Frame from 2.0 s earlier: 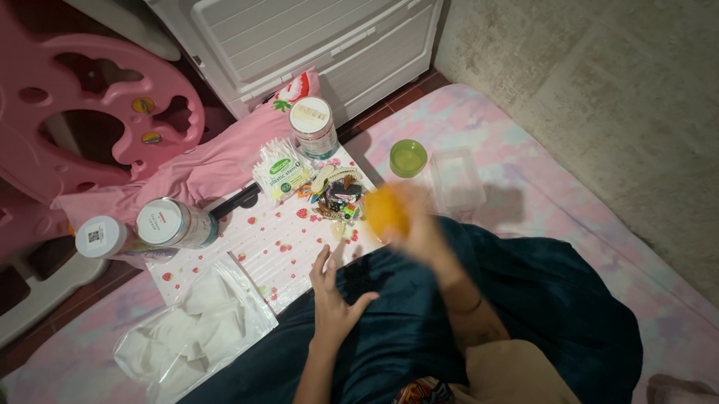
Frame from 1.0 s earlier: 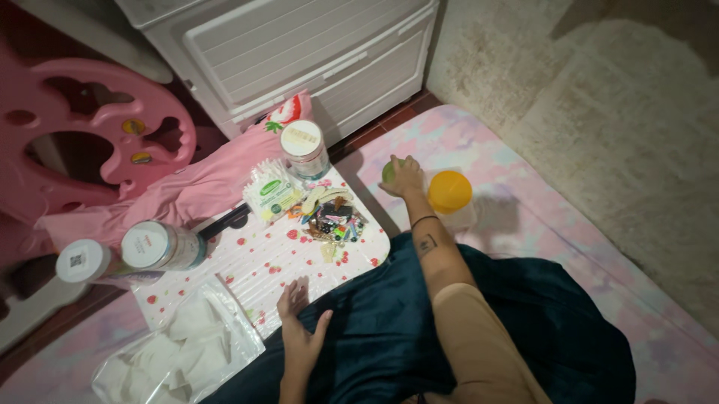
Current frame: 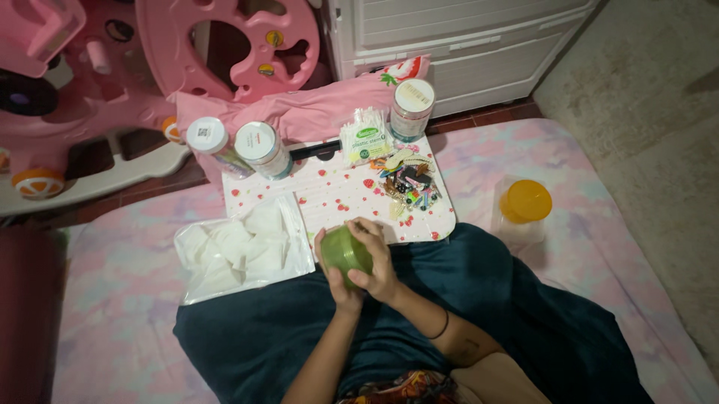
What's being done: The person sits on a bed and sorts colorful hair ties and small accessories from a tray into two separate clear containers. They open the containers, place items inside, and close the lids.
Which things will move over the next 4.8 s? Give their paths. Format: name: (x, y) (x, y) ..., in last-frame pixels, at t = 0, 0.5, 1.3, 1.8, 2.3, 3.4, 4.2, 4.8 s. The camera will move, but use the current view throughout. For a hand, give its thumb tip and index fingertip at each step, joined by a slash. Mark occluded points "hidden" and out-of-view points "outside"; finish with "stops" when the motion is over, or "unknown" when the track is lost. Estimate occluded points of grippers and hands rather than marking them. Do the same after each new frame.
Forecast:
green round container: (344, 257) (350, 289) (340, 286) (335, 248) (339, 235) (342, 241) (338, 236) (338, 236)
green round lid: (346, 252) (350, 279) (336, 203) (331, 189) stops
beaded bracelet: hidden hidden hidden hidden (410, 191) (341, 244) stops
left hand: (332, 269)/(321, 231) (331, 259)/(366, 263) (309, 269)/(354, 260) (291, 255)/(346, 230) (299, 241)/(348, 219) (306, 245)/(347, 229) (302, 240)/(342, 216) (302, 240)/(343, 216)
right hand: (348, 273)/(351, 225) (359, 315)/(330, 283) (323, 230)/(323, 188) (400, 173)/(402, 163) (420, 185)/(419, 175) (341, 242)/(339, 231) (407, 188)/(399, 169) (406, 182)/(418, 163)

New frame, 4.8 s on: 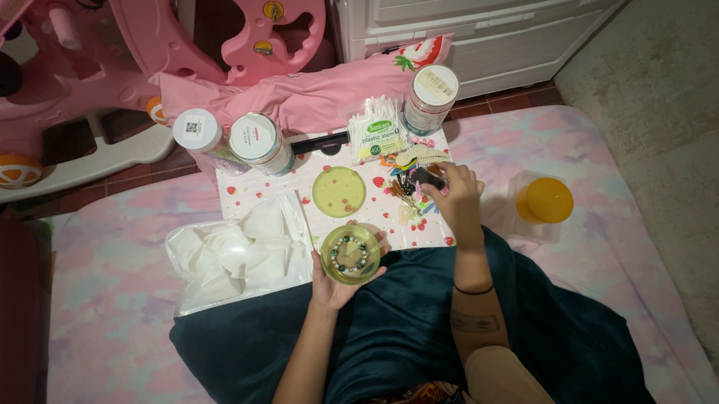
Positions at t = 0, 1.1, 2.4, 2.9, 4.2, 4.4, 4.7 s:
black rectangular hair clip: (428, 178) (411, 184) (365, 238) (361, 234) (361, 244) stops
left hand: (309, 251)/(352, 223) (314, 257)/(349, 222) (328, 261)/(343, 223) (332, 261)/(343, 223) (318, 253)/(357, 227) stops
right hand: (423, 188)/(438, 167) (418, 183)/(417, 169) (365, 233)/(374, 230) (364, 237)/(361, 223) (432, 164)/(426, 151) (436, 166)/(428, 153) (433, 169)/(431, 155)

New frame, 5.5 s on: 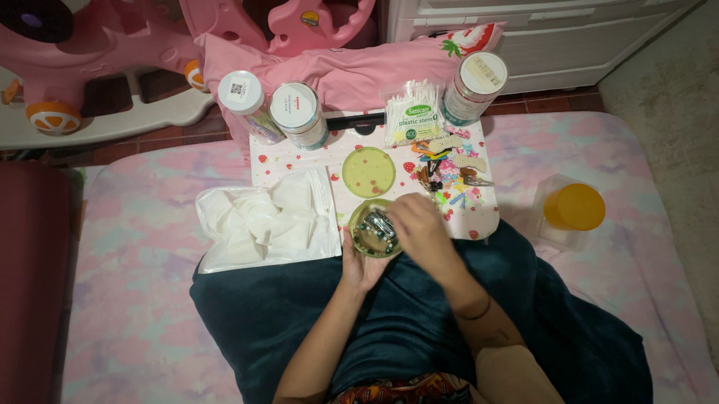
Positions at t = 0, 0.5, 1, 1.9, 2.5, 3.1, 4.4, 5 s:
green round container: (377, 229) (377, 230) (376, 230) (380, 230) (380, 229) (381, 228) hidden (392, 232)
beaded bracelet: (375, 236) (374, 237) (375, 237) (376, 238) (377, 236) (377, 236) hidden (392, 243)
cream pearl hair clip: (382, 209) hidden hidden (367, 216) (367, 216) (366, 216) hidden (377, 223)
cream wavy hair clip: (445, 144) (445, 144) (445, 144) (443, 145) (393, 206) (387, 214) hidden (400, 227)
cream curved hair clip: (469, 162) (469, 162) (469, 162) (469, 162) (469, 162) (469, 162) (472, 160) (432, 193)
right hand: (391, 216)/(390, 210) (379, 227)/(369, 220) (375, 227)/(369, 217) (451, 149)/(445, 142) (406, 211)/(407, 207) (393, 218)/(391, 213) (475, 171)/(477, 155) (447, 197)/(444, 193)

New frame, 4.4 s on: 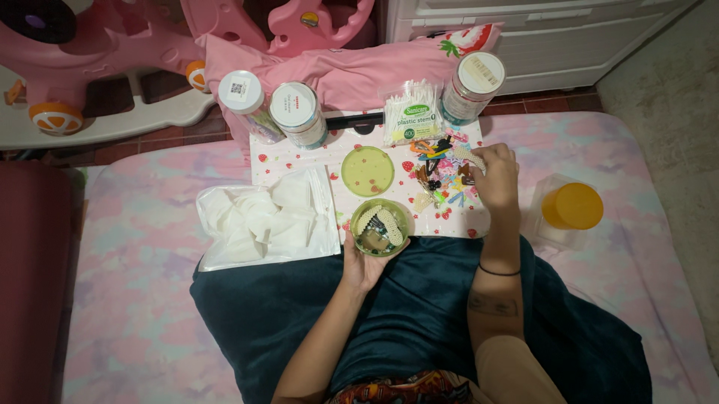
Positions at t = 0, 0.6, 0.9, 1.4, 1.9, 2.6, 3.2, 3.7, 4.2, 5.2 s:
green round container: hidden (391, 229) (386, 232) (384, 238) stops
cream pearl hair clip: hidden (376, 220) (371, 225) (369, 228) stops
cream wavy hair clip: hidden (398, 223) (387, 219) (392, 231) (384, 222) (380, 218) (376, 217) (384, 221) (391, 225) (389, 229)
cream curved hair clip: (469, 157) (431, 188) (387, 228) (392, 230) (373, 255) (376, 253) (379, 253) stops
right hand: (472, 169)/(474, 153) (444, 193)/(441, 190) (396, 238)/(391, 224) (403, 234)/(401, 220) (384, 256)/(383, 250) (381, 250)/(383, 244) (389, 225)/(391, 220) (386, 222)/(393, 216) (395, 219)/(403, 208) (430, 196)/(428, 189)

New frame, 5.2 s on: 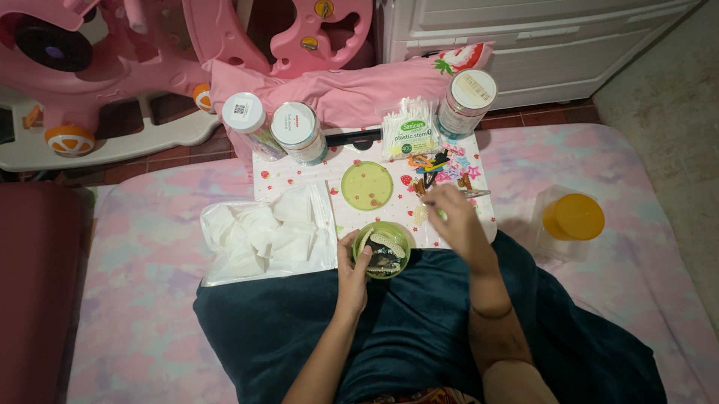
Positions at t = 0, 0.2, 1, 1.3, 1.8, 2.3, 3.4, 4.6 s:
small pale yellow hair clip: (420, 214) (419, 215) (415, 215) (404, 226) (394, 231) (386, 235) stops
brown bear hair clip: (464, 182) (464, 182) (464, 182) (464, 182) (464, 182) (464, 182) (464, 182) (454, 196)
brown hair clip: (419, 189) (419, 189) (419, 189) (419, 189) (419, 189) (419, 189) (418, 191) (371, 243)
right hand: (429, 209)/(427, 202) (394, 251)/(392, 243) (412, 224)/(410, 205) (412, 232)/(408, 221) (384, 249)/(382, 244) (410, 223)/(410, 221) (411, 206)/(410, 194) (443, 193)/(445, 186)

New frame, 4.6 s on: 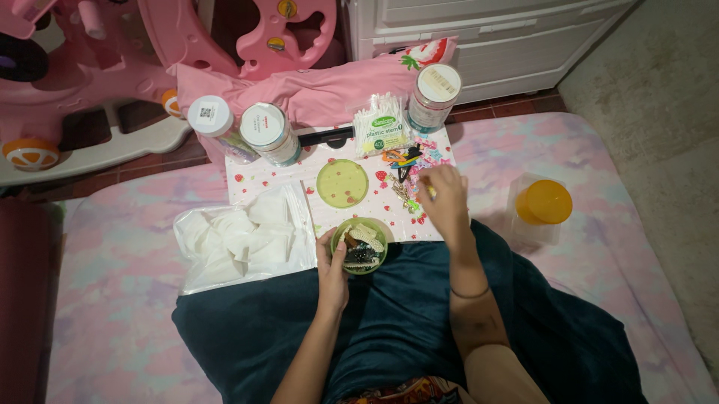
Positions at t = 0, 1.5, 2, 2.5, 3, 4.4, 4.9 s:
green round container: (359, 246) (360, 247) (364, 235) (363, 227) (363, 220) stops
black rectangular hair clip: (361, 254) (360, 256) (365, 245) (362, 236) (359, 228) stops
cream wavy hair clip: (367, 237) (368, 239) (372, 228) (371, 220) (371, 212) stops
cream curved hair clip: (361, 265) (361, 266) (366, 254) (361, 246) (357, 239) stops
brown bear hair clip: (429, 189) (352, 247) (357, 234) (355, 226) (353, 219) stops
brown hair clip: (352, 240) (350, 241) (356, 228) (355, 221) (354, 213) stops
left hand: (341, 243)/(337, 229) (340, 243)/(337, 230) (346, 230)/(343, 216) (349, 221)/(342, 205) (384, 248)/(328, 211) (381, 238)/(326, 212) (380, 238)/(326, 213)
right hand: (418, 186)/(420, 179) (416, 160)/(409, 153) (407, 165)/(405, 158) (359, 230)/(353, 223) (418, 204)/(418, 197) (417, 197)/(414, 191) (399, 202)/(397, 197)

